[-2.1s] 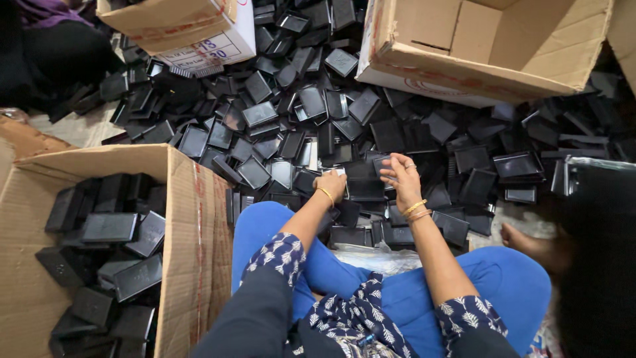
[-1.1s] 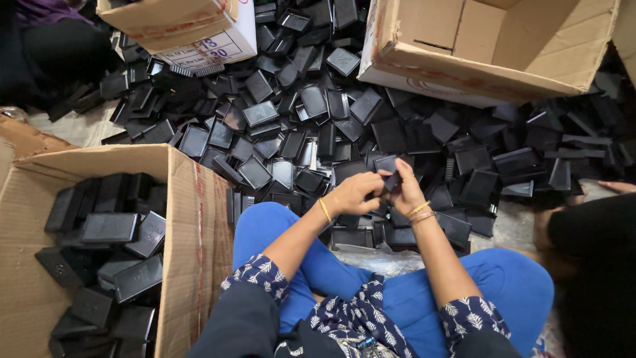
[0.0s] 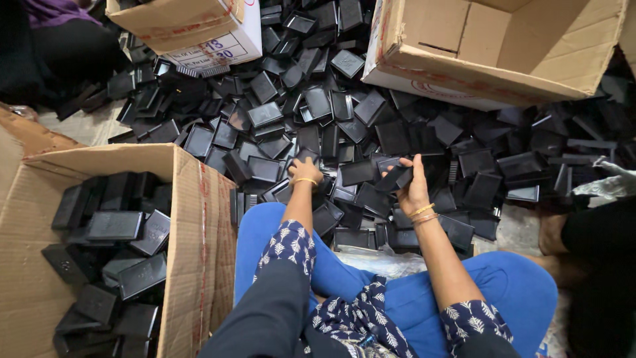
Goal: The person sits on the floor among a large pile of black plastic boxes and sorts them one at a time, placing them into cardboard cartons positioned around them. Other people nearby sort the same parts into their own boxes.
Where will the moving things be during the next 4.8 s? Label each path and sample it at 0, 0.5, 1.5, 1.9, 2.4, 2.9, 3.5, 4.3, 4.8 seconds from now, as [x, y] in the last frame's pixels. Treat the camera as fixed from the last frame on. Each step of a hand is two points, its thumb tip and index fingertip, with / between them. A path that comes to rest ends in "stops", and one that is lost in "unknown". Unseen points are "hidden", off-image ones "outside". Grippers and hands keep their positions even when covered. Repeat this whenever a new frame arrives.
left hand: [320, 172]/[310, 160] [319, 168]/[316, 160] [344, 168]/[330, 151] [336, 210]/[328, 177] [365, 166]/[347, 138] [329, 197]/[329, 195] [358, 172]/[355, 155] [357, 183]/[354, 167] [358, 187]/[355, 172]

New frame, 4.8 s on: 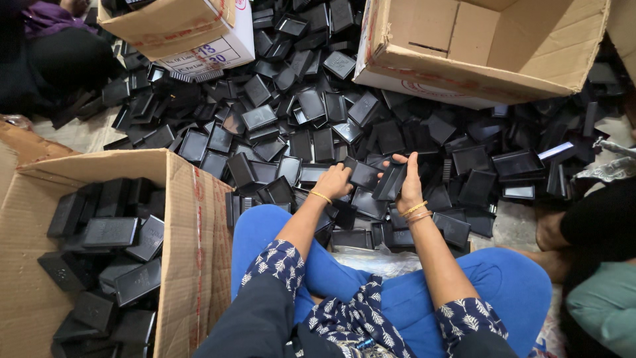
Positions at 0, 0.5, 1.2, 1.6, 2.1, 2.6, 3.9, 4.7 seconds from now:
left hand: [354, 187]/[351, 173] [360, 193]/[360, 174] [373, 189]/[373, 168] [399, 259]/[423, 238] [386, 221]/[395, 202] [419, 199]/[422, 185] [440, 244]/[457, 230] [436, 235]/[449, 220]

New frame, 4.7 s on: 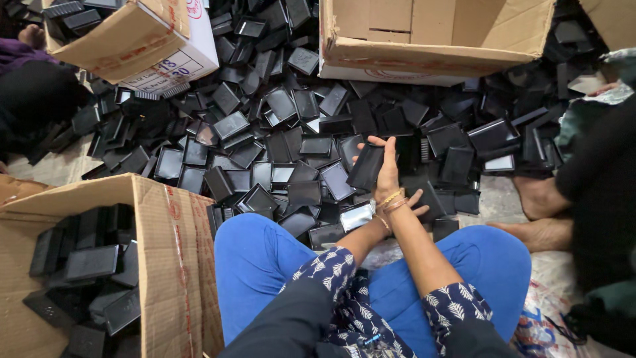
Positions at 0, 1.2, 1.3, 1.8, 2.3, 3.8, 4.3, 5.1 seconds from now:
left hand: [422, 218]/[433, 202] [419, 221]/[427, 205] [419, 223]/[428, 207] [430, 236]/[433, 226] [410, 218]/[415, 209] [313, 164]/[299, 149] [335, 162]/[319, 133] [273, 212]/[270, 219]

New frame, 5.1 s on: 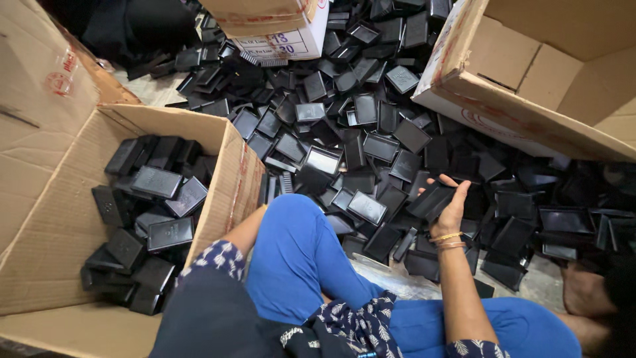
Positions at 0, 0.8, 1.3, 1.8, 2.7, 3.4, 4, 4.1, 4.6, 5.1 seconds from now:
black plastic box: [431, 201] [430, 202] [430, 201] [434, 206] [427, 208] [424, 200] [430, 205] [432, 204] [424, 185] [563, 30]
left hand: [314, 206]/[307, 211] [384, 212]/[386, 173] [386, 216]/[387, 189] [402, 182]/[402, 168] [347, 129]/[344, 121] [421, 211]/[427, 190] [425, 232]/[435, 203] [425, 229]/[434, 199] [413, 191]/[413, 178] [498, 50]/[490, 12]
right hand: [470, 184]/[441, 176] [470, 185]/[440, 177] [469, 184]/[441, 176] [476, 189]/[446, 180] [466, 188]/[436, 182] [448, 185]/[423, 181] [467, 186]/[433, 179] [469, 186]/[433, 179] [444, 183]/[444, 179] [444, 183]/[440, 179]

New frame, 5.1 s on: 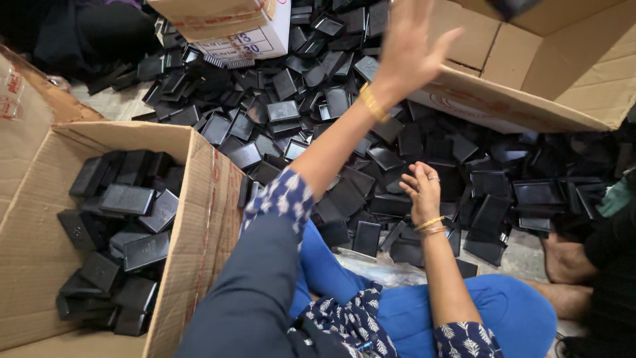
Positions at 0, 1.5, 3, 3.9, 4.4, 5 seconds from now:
black plastic box: hidden [383, 189] [400, 172] [406, 175] hidden hidden
left hand: [454, 31]/outside [378, 164]/[379, 157] [395, 189]/[397, 156] [388, 176]/[387, 161] [390, 57]/[384, 62] [367, 162]/[368, 157]
right hand: [421, 168]/[417, 164] [384, 187]/[384, 175] [409, 178]/[418, 152] [427, 168]/[427, 161] [418, 170]/[421, 166] [385, 192]/[411, 163]

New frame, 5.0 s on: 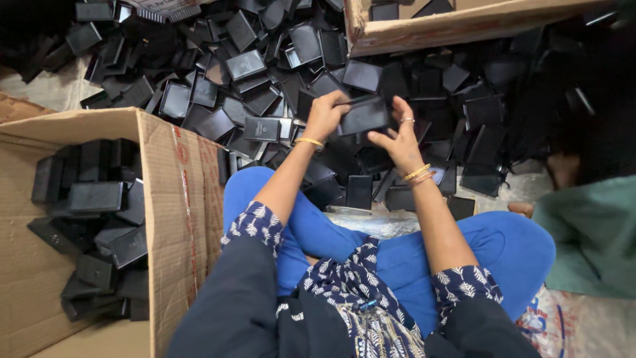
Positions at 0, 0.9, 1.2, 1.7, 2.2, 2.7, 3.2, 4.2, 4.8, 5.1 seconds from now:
black ribbed plastic box: [363, 116] [399, 116] [397, 117] [385, 124] [371, 132] [379, 116] [384, 118] hidden hidden hidden
black plastic box: hidden hidden hidden hidden hidden hidden hidden hidden [385, 124] [392, 134]
left hand: [349, 106]/[349, 101] [372, 128]/[374, 117] [350, 138]/[363, 118] [355, 111]/[348, 104] [374, 136]/[367, 117] [380, 131]/[376, 106] [383, 138]/[381, 108] [378, 10]/outside [383, 143]/[375, 107] [365, 117]/[363, 101]
right hand: [371, 137]/[396, 100] [406, 109]/[421, 90] [404, 109]/[418, 91] [388, 117]/[400, 99] [386, 120]/[389, 103] [392, 119]/[396, 94] [401, 110]/[399, 90] [410, 106]/[413, 101] [393, 115]/[403, 104] [411, 110]/[401, 106]

